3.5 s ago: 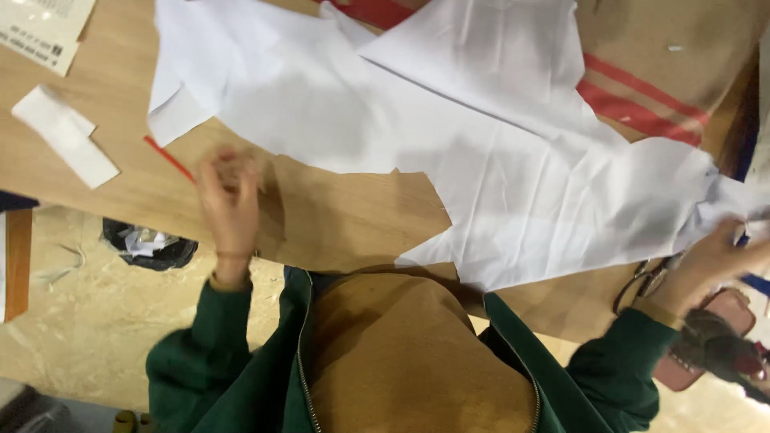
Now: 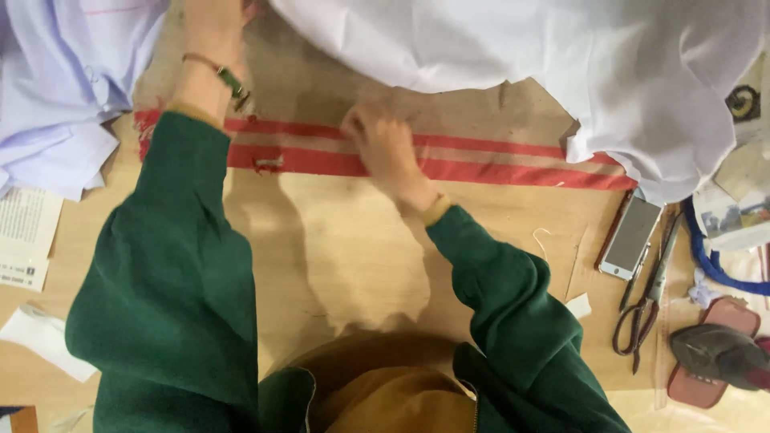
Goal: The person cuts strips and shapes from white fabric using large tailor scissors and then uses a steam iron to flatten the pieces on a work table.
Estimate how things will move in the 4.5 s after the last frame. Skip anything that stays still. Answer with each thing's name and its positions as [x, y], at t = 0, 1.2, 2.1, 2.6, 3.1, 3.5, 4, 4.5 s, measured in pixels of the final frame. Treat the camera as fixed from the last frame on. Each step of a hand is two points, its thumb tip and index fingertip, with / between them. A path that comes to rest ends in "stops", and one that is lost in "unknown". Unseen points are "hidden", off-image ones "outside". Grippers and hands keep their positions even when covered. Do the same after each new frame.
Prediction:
large white fabric piece: hidden [498, 89] [471, 108] [483, 116] [482, 119] [474, 122] [534, 122] [543, 123]
right hand: [343, 134]/[352, 136] [738, 196]/[715, 171] [374, 190]/[379, 206] [577, 187]/[589, 147] [596, 208]/[589, 185] [522, 132]/[502, 111] [562, 108]/[547, 104] [582, 88]/[588, 70]

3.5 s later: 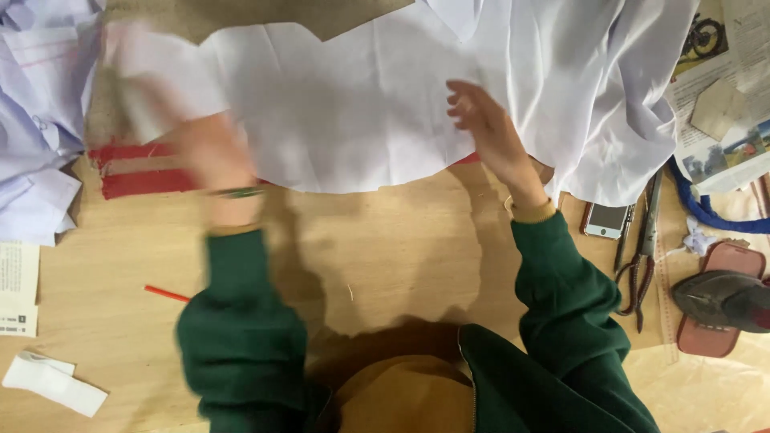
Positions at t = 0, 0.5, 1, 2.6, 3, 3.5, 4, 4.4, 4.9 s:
large white fabric piece: [421, 102] [487, 92] [497, 91] [361, 105] [363, 107] [347, 129] [331, 153] [349, 157] [335, 166]
left hand: [175, 106]/[185, 62] [458, 169]/[455, 123] [370, 126]/[364, 94] unknown
right hand: [469, 103]/[450, 86] [513, 72]/[499, 71] [533, 48]/[534, 30] [509, 191]/[526, 164] [511, 205]/[519, 204] [500, 248]/[512, 223] [531, 136]/[557, 121] [588, 183]/[588, 194] [588, 219]/[597, 213]

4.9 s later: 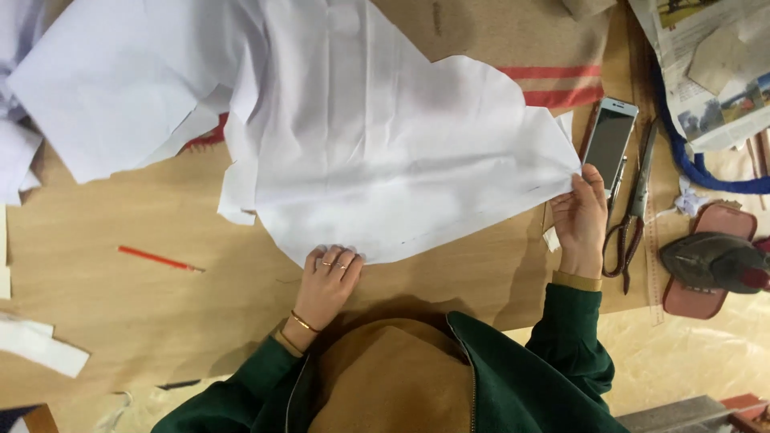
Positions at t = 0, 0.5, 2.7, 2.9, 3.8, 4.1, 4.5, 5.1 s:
large white fabric piece: [313, 120] [280, 112] hidden outside outside outside outside [351, 15]
folded beige cloth scrap: [587, 6] [587, 6] [587, 6] [587, 6] outside outside hidden hidden
left hand: [360, 264]/[361, 259] [359, 287]/[358, 288] unknown
right hand: [577, 177]/[586, 171] [373, 47]/[377, 19] unknown

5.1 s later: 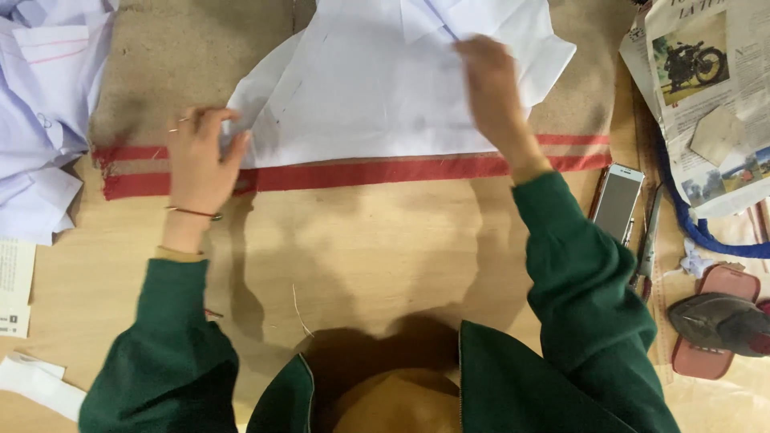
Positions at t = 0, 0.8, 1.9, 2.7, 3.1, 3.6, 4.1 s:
large white fabric piece: [385, 84] [391, 80] [405, 78] [403, 73] [406, 73] [460, 15] [364, 20]
left hand: [247, 137]/[238, 119] [291, 60]/[282, 51] [296, 15]/outside [227, 90]/[221, 96] [229, 105]/[210, 82] unknown
right hand: [480, 65]/[456, 47] [463, 20]/[475, 17] [528, 19]/[552, 42] [498, 149]/[504, 146] [508, 143]/[512, 149] [598, 21]/outside [548, 35]/[563, 21]

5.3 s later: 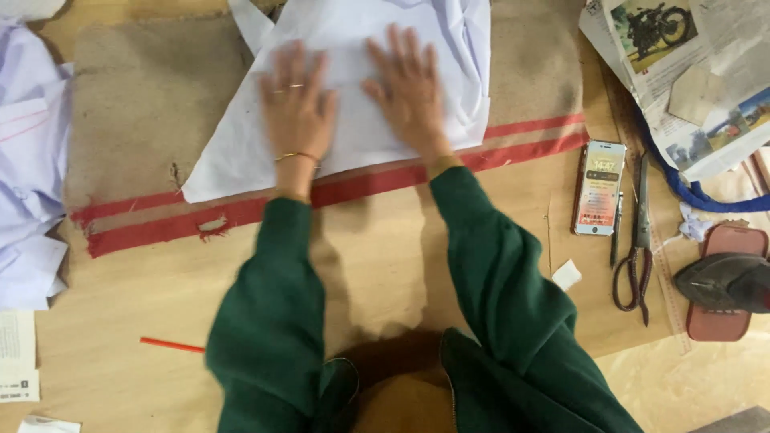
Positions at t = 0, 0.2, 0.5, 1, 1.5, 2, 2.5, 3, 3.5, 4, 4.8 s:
narrow white fabric strip: [49, 426] [49, 426] [49, 426] [49, 426] [49, 426] [49, 426] [49, 426] [49, 426] [49, 426] [49, 426] [96, 386]
left hand: [323, 89]/[319, 53] [266, 92]/[241, 56] [345, 121]/[332, 85] [283, 141]/[242, 109] [242, 168]/[206, 137] [239, 170]/[204, 138] [238, 174]/[204, 143] [296, 264]/[253, 223] [341, 334]/[314, 295] [340, 351]/[312, 320] [106, 411]/[107, 412]
right hand: [367, 81]/[372, 38] [436, 59]/[455, 22] [345, 125]/[350, 81] [365, 112]/[375, 67] [428, 112]/[440, 74] [571, 185]/[625, 183] [606, 151]/[658, 160] [509, 241]/[537, 218] [476, 268]/[496, 239] [469, 284]/[482, 253] [416, 287]/[419, 257]

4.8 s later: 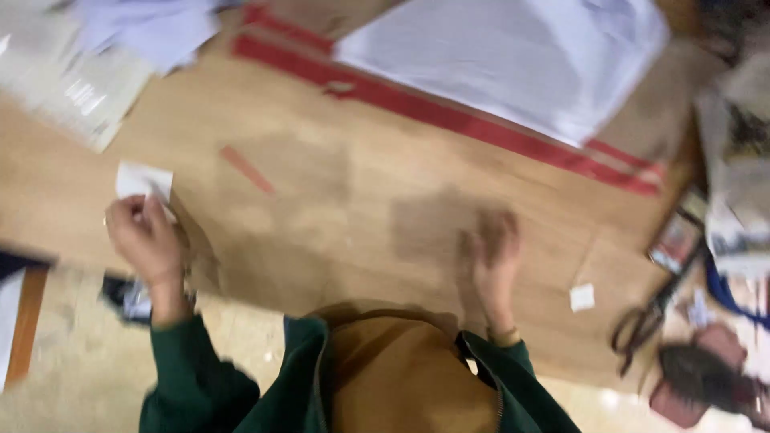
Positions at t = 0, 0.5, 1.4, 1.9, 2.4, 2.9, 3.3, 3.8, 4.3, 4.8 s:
narrow white fabric strip: [144, 184] [458, 167] [430, 158] [430, 158] [430, 158] [430, 158] [430, 158] [430, 158] [430, 158] [444, 165]
left hand: [153, 204]/[153, 206] [445, 164]/[446, 166] [427, 71]/[408, 31] [423, 9]/outside outside outside [445, 11]/outside [412, 18]/outside [393, 67]/[397, 22] [418, 160]/[418, 134]
right hand: [476, 239]/[491, 216] [488, 197]/[509, 163] [580, 120]/[628, 108] [570, 53]/[608, 30] [572, 52]/[614, 23] [565, 64]/[604, 33] [573, 40]/[604, 10] [577, 94]/[613, 69] [545, 126]/[577, 97] [481, 163]/[489, 151]

